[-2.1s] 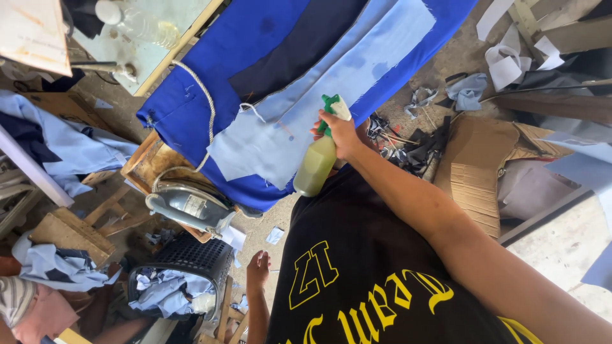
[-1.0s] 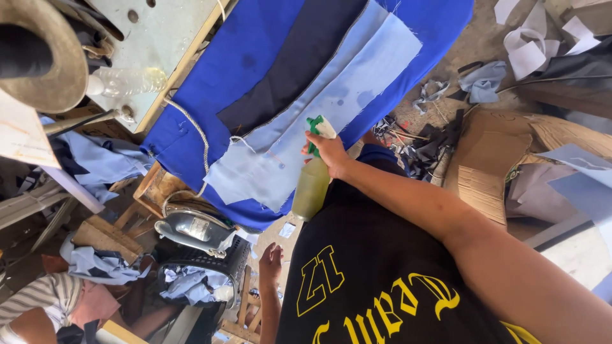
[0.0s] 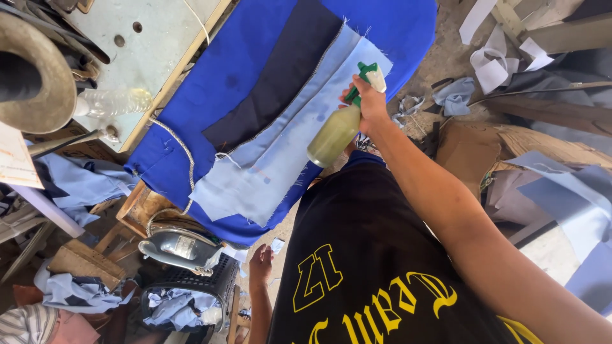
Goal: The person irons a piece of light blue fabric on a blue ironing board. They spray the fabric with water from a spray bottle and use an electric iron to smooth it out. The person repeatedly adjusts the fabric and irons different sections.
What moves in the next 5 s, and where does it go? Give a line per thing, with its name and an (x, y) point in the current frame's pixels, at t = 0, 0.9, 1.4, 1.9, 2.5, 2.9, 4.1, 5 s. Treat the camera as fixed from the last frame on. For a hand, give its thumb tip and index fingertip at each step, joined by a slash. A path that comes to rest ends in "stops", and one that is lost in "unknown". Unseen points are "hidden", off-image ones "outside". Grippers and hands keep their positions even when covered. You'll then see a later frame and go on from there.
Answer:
spray bottle with green trigger: (337, 132) (352, 117) (329, 135) (301, 181) (271, 209) (252, 214) (126, 175) (126, 167)
left hand: (269, 246)/(266, 243) (283, 225)/(277, 224) (287, 230)/(282, 231) (296, 254)/(293, 255) (262, 266)/(260, 264) (258, 281)/(258, 280) (171, 263)/(167, 261) (164, 233)/(146, 221)
right hand: (352, 75)/(352, 88) (355, 57)/(355, 68) (328, 76)/(329, 89) (281, 130)/(285, 141) (249, 162)/(254, 171) (231, 168)/(238, 175) (112, 177)/(96, 157) (200, 168)/(183, 137)

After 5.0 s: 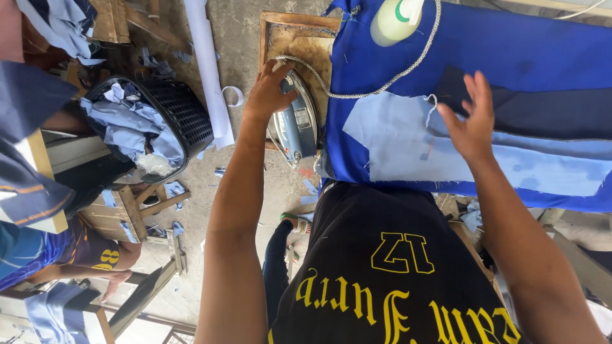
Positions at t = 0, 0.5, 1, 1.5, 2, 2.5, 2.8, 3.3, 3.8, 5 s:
electric iron with braided cord: (295, 117) (295, 117) (294, 112) (352, 170) (404, 147) (412, 134) (400, 142) (414, 124) (423, 113) (468, 110)
light blue fabric with navy panel: (507, 141) (507, 141) (507, 141) (507, 141) (496, 140) (505, 140) (493, 142) (510, 143) (485, 142) (509, 147)
left hand: (295, 94)/(291, 63) (290, 69)/(285, 86) (291, 97)/(276, 97) (356, 184)/(344, 156) (419, 163)/(401, 139) (421, 153)/(409, 126) (408, 159)/(393, 132) (426, 143)/(409, 112) (429, 135)/(414, 108) (468, 140)/(465, 113)
right hand: (441, 107)/(479, 74) (443, 163)/(470, 142) (450, 166)/(480, 148) (472, 164)/(495, 148) (442, 105)/(439, 96) (451, 101)/(449, 96) (418, 103)/(423, 103) (434, 74)/(433, 80) (474, 93)/(483, 92) (549, 96)/(559, 89)

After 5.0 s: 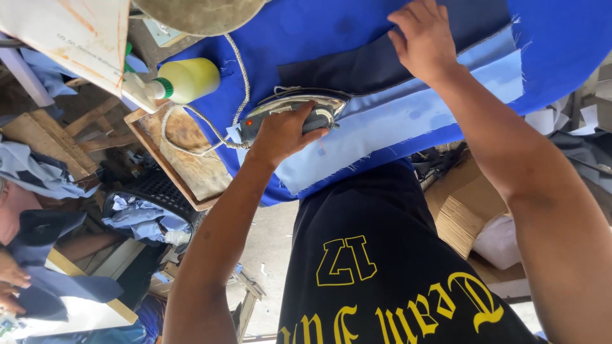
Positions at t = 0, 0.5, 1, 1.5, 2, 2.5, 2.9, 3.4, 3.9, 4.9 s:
electric iron with braided cord: (296, 112) (310, 106) (328, 103) (342, 100) (371, 91) (386, 83) (401, 75) (430, 61) (455, 47) (469, 39)
light blue fabric with navy panel: (397, 96) (388, 95) (395, 97) (401, 92) (423, 86) (432, 77) (443, 73) (432, 102) (415, 111) (415, 106)
left hand: (325, 130)/(313, 104) (341, 127)/(329, 98) (359, 124)/(346, 88) (377, 117)/(363, 82) (405, 107)/(386, 71) (417, 103)/(400, 68) (434, 93)/(412, 58) (468, 77)/(441, 43) (491, 63)/(466, 30) (500, 57)/(476, 25)
right hand: (394, 29)/(392, 21) (385, 113)/(393, 91) (413, 81)/(413, 75) (426, 68)/(437, 55) (455, 49)/(465, 45) (462, 46)/(472, 41) (470, 43)/(481, 33) (484, 35)/(499, 22) (492, 91)/(514, 78) (494, 94)/(516, 83)

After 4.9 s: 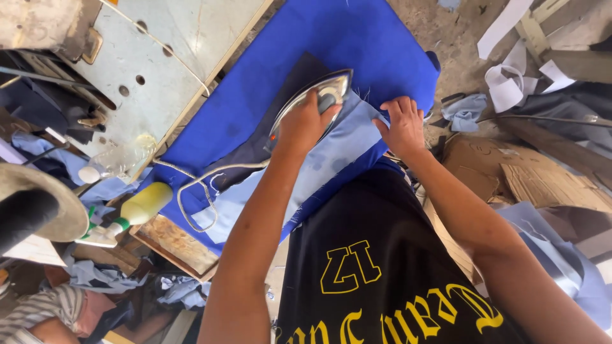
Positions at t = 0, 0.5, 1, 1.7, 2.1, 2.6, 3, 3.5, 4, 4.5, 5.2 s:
electric iron with braided cord: (312, 104) (276, 150) (315, 103) (260, 160) (243, 181) (216, 215) (246, 202) (241, 199) (245, 185) (231, 200) (229, 213)
light blue fabric with navy panel: (314, 155) (301, 165) (321, 150) (304, 163) (290, 158) (290, 158) (285, 167) (285, 166) (289, 161) (284, 163) (303, 150)
left hand: (339, 108)/(315, 91) (297, 158)/(279, 136) (346, 103)/(323, 84) (292, 173)/(276, 142) (264, 192)/(256, 166) (238, 223)/(227, 200) (265, 209)/(250, 188) (262, 204)/(245, 185) (268, 195)/(255, 173) (249, 204)/(231, 188) (252, 218)/(235, 202)
right hand: (374, 122)/(384, 110) (376, 123)/(385, 109) (361, 109)/(364, 96) (336, 118)/(330, 98) (337, 117)/(337, 107) (313, 169)/(307, 158) (285, 157)/(285, 157) (286, 155)/(287, 154) (296, 161)/(291, 148) (296, 159)/(292, 146) (265, 163)/(266, 163)

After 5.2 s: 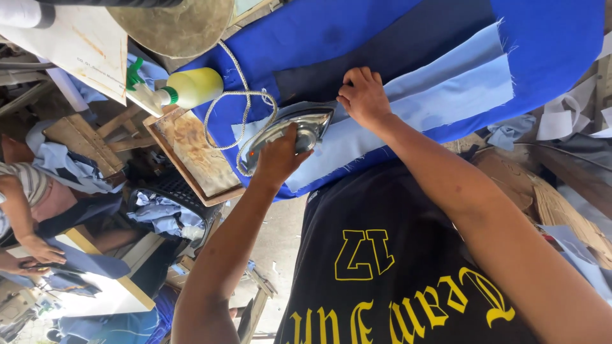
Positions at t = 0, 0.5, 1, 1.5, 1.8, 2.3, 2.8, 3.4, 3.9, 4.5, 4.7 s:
electric iron with braided cord: (287, 137) (290, 129) (292, 120) (305, 109) (317, 109) (330, 99) (347, 88) (389, 76) (444, 47) (288, 138) (281, 138)
light blue fabric with navy panel: (394, 96) (397, 94) (361, 103) (378, 97) (384, 97) (390, 95) (393, 91) (404, 108) (367, 103) (387, 95) (376, 95)
left hand: (312, 152)/(296, 128) (311, 145)/(299, 117) (317, 135)/(305, 104) (323, 130)/(321, 100) (335, 123)/(333, 93) (351, 120)/(348, 89) (371, 109)/(361, 78) (415, 94)/(405, 62) (474, 67)/(471, 32) (312, 150)/(302, 121) (303, 152)/(293, 125)
right hand: (341, 97)/(345, 96) (346, 97)/(347, 96) (364, 84)/(361, 80) (393, 99)/(393, 85) (409, 94)/(411, 79) (422, 83)/(426, 67) (429, 77)/(435, 60) (456, 66)/(459, 47) (508, 54)/(511, 31) (419, 94)/(421, 76) (365, 118)/(361, 102)

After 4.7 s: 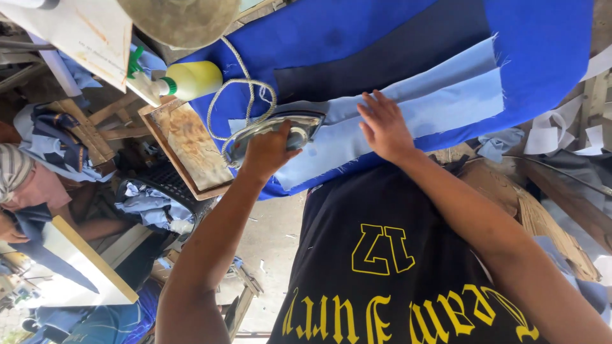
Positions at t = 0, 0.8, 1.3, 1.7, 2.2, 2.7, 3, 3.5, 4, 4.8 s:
electric iron with braided cord: (277, 136) (281, 115) (270, 155) (270, 152) (275, 170) (298, 147) (304, 140) (328, 128) (349, 124) (395, 105)
light blue fabric with navy panel: (373, 98) (365, 105) (367, 107) (366, 104) (369, 102) (372, 105) (373, 102) (374, 102) (386, 94) (382, 89)
left hand: (298, 150)/(290, 123) (305, 126)/(294, 102) (290, 162)/(273, 141) (292, 165)/(278, 142) (299, 180)/(287, 156) (319, 158)/(306, 135) (328, 151)/(317, 126) (350, 146)/(340, 118) (375, 141)/(367, 111) (424, 125)/(416, 91)
right hand: (361, 120)/(357, 105) (345, 133)/(346, 114) (346, 133)/(344, 117) (347, 135)/(344, 121) (352, 138)/(355, 120) (352, 134)/(354, 112) (374, 128)/(377, 106) (381, 131)/(384, 93) (417, 117)/(419, 85) (469, 97)/(474, 62)

